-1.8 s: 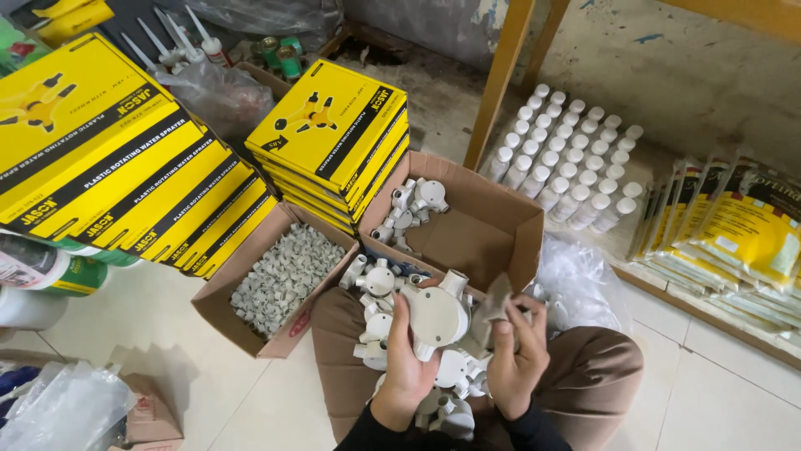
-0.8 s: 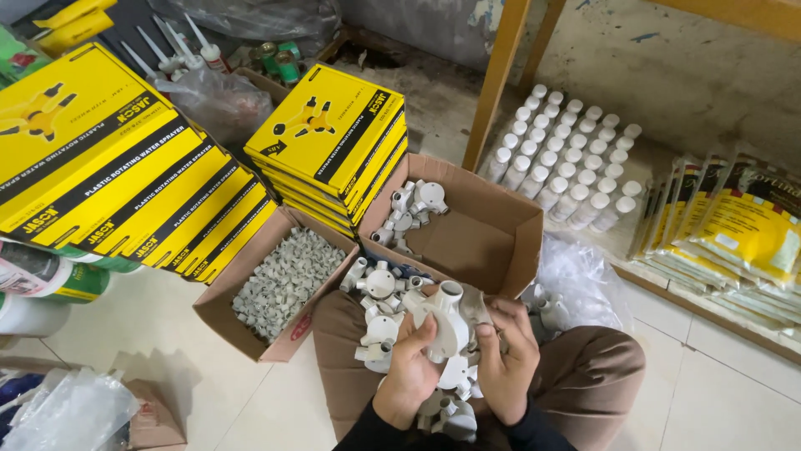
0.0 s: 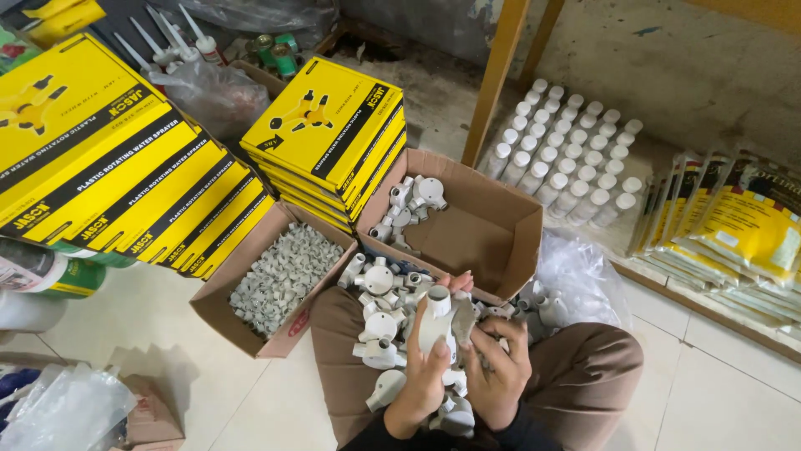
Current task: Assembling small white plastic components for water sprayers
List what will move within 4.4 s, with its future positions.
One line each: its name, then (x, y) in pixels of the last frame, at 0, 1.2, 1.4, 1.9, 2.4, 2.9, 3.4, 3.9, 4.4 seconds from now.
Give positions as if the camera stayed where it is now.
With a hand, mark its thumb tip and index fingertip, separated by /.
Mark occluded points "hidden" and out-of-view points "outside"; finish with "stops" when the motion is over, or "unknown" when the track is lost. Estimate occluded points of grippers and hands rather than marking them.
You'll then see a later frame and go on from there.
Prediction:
grey-brown wiping cloth: (463, 321) (461, 393) (463, 382) (468, 367) (507, 319) (461, 237) (455, 232) (479, 295) (475, 287)
white round plastic junction box: (436, 326) (458, 354) (461, 338) (454, 307) (454, 302) (454, 302) (454, 302) (454, 302) hidden
white round plastic junction box: (429, 190) (429, 190) (429, 190) (429, 190) (429, 190) (431, 193) (435, 198) (447, 256) (453, 300)
left hand: (443, 342)/(448, 280) (428, 336)/(453, 340) (465, 336)/(456, 318) (444, 305)/(432, 298) (418, 269)/(424, 260) (422, 204)/(412, 197) (426, 209)/(426, 205) (431, 252)/(459, 220) (435, 300)/(463, 261)
right hand: (471, 332)/(465, 326) (468, 366)/(469, 383) (469, 356)/(469, 368) (473, 346)/(463, 347) (506, 290)/(507, 286) (449, 215)/(449, 210) (446, 206)/(445, 206) (473, 267)/(469, 251) (454, 319)/(461, 283)

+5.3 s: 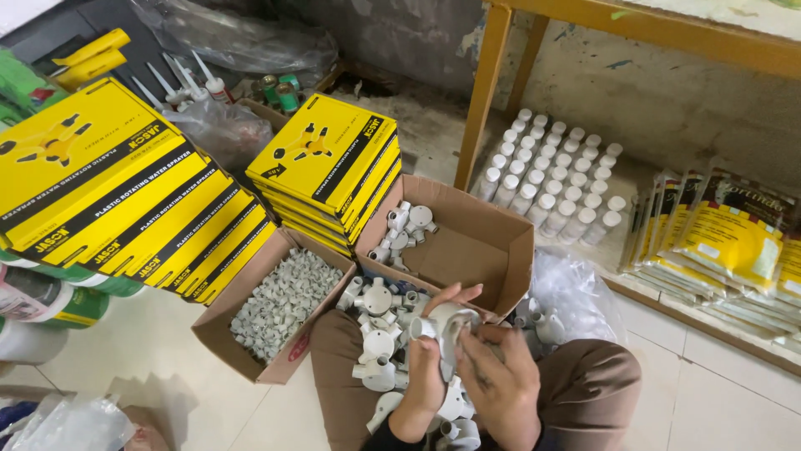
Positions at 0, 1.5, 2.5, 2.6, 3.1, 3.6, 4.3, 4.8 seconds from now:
grey-brown wiping cloth: (461, 332) (456, 337) (464, 330) (480, 322) (484, 304) (477, 295) (476, 288) (465, 299)
white round plastic junction box: (446, 330) (435, 333) (441, 315) (454, 318) (462, 293) (462, 276) (460, 290) (445, 297)
left hand: (422, 337)/(461, 289) (399, 331)/(442, 283) (406, 316)/(451, 283) (428, 318)/(469, 282) (433, 298)/(463, 262) (430, 279)/(465, 254) (435, 288)/(471, 264) (411, 294)/(451, 266)
right hand: (459, 349)/(464, 331) (467, 351)/(467, 336) (474, 346)/(472, 327) (483, 333)/(485, 315) (491, 319)/(492, 300) (485, 312)/(487, 293) (482, 303)/(482, 284) (473, 313)/(472, 294)

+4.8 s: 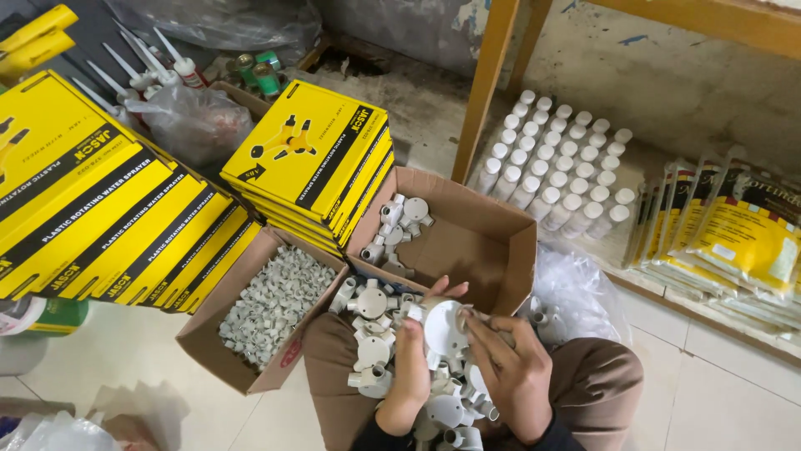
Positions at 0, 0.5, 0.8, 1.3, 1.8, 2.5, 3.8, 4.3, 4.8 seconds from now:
grey-brown wiping cloth: (464, 319) (464, 330) (478, 324) (455, 342) (472, 360) (458, 342) (462, 386) (460, 362) (460, 346)
white round plastic junction box: (443, 328) (435, 324) (447, 332) (453, 331) (438, 348) (443, 352) (435, 351) (435, 330) (439, 340)
left hand: (406, 321)/(450, 283) (393, 319)/(426, 280) (462, 353)/(450, 306) (468, 338)/(463, 306) (448, 363)/(436, 330) (462, 362)/(455, 339) (442, 363)/(428, 329) (424, 334)/(417, 297) (421, 350)/(429, 293)
right hand: (473, 334)/(473, 315) (468, 346)/(466, 327) (484, 334)/(477, 319) (459, 353)/(455, 331) (478, 335)/(463, 328) (461, 358)/(455, 339) (464, 325)/(453, 344) (477, 333)/(471, 334) (472, 336)/(468, 314)

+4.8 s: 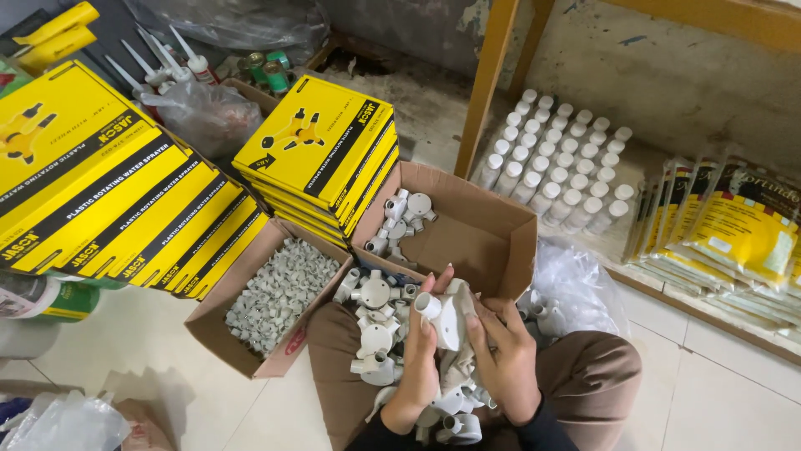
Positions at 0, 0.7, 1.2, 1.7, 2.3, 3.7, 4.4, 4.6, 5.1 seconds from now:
grey-brown wiping cloth: (462, 328) (473, 321) (449, 347) (456, 353) (466, 337) (459, 366) (471, 413) (491, 393) (471, 273)
white round plastic junction box: (442, 319) (452, 313) (444, 319) (448, 318) (457, 339) (434, 325) (437, 352) (433, 342) (427, 308)
left hand: (425, 327)/(432, 277) (429, 318)/(450, 287) (412, 329)/(434, 302) (444, 318)/(440, 302) (463, 343)/(457, 328) (423, 317)/(426, 315) (444, 357)/(430, 344) (432, 342)/(423, 328) (404, 231)/(409, 225)
right hand: (473, 319)/(470, 298) (477, 326)/(475, 303) (460, 353)/(456, 328) (473, 366)/(463, 340) (501, 350)/(472, 333) (480, 329)/(480, 346) (477, 376)/(470, 371) (497, 346)/(482, 363) (475, 240)/(465, 233)

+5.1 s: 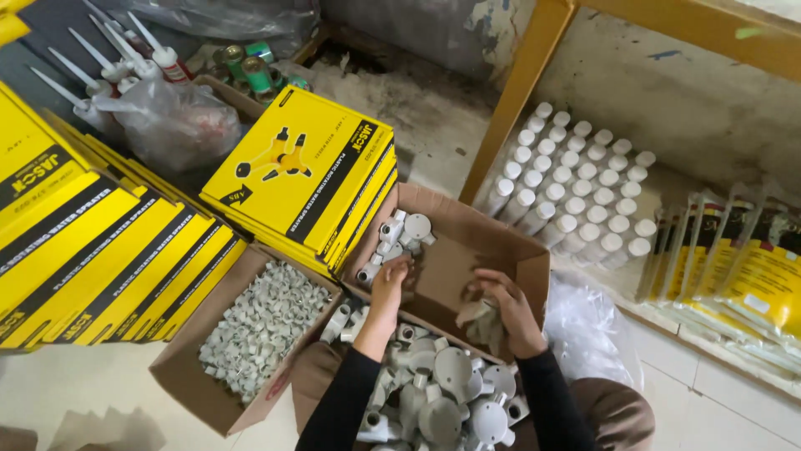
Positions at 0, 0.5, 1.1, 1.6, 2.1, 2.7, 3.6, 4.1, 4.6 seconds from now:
grey-brown wiping cloth: (481, 321) (432, 282) (467, 299) (543, 434) outside outside outside outside outside
white round plastic junction box: (417, 227) (414, 238) (448, 250) outside outside outside outside (438, 442) (440, 431)
left hand: (405, 266)/(409, 256) (408, 239)/(410, 238) (423, 243)/(441, 233) outside/(491, 392) outside/(476, 449) outside/(489, 428) outside/(454, 368) outside/(430, 355) outside/(431, 358)
right hand: (486, 283)/(475, 274) (427, 248)/(427, 247) (470, 267)/(464, 263) (524, 427)/(558, 441) outside outside outside outside outside

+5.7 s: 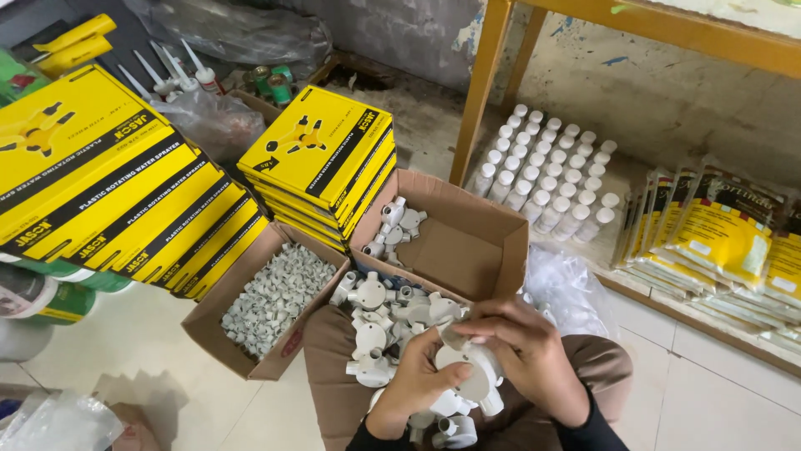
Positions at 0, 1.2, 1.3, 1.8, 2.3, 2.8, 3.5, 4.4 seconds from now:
grey-brown wiping cloth: (456, 335) (481, 342) (481, 343) (463, 325) (461, 327) (474, 331) (451, 349) (479, 328)
white round plastic junction box: (466, 371) (456, 311) (457, 312) (436, 322) (436, 326) (436, 326) (449, 321) (453, 321)
left hand: (470, 366)/(477, 335) (435, 324)/(455, 294) (436, 327)/(457, 293) (415, 326)/(432, 290) (407, 318)/(432, 295) (415, 322)/(434, 301) (416, 309)/(443, 286) (429, 312)/(452, 298)
right hand: (478, 330)/(456, 323) (465, 352)/(462, 334) (460, 348)/(459, 328) (464, 329)/(465, 323) (459, 335)/(461, 325) (465, 324)/(465, 315) (439, 354)/(443, 349) (447, 344)/(453, 335)

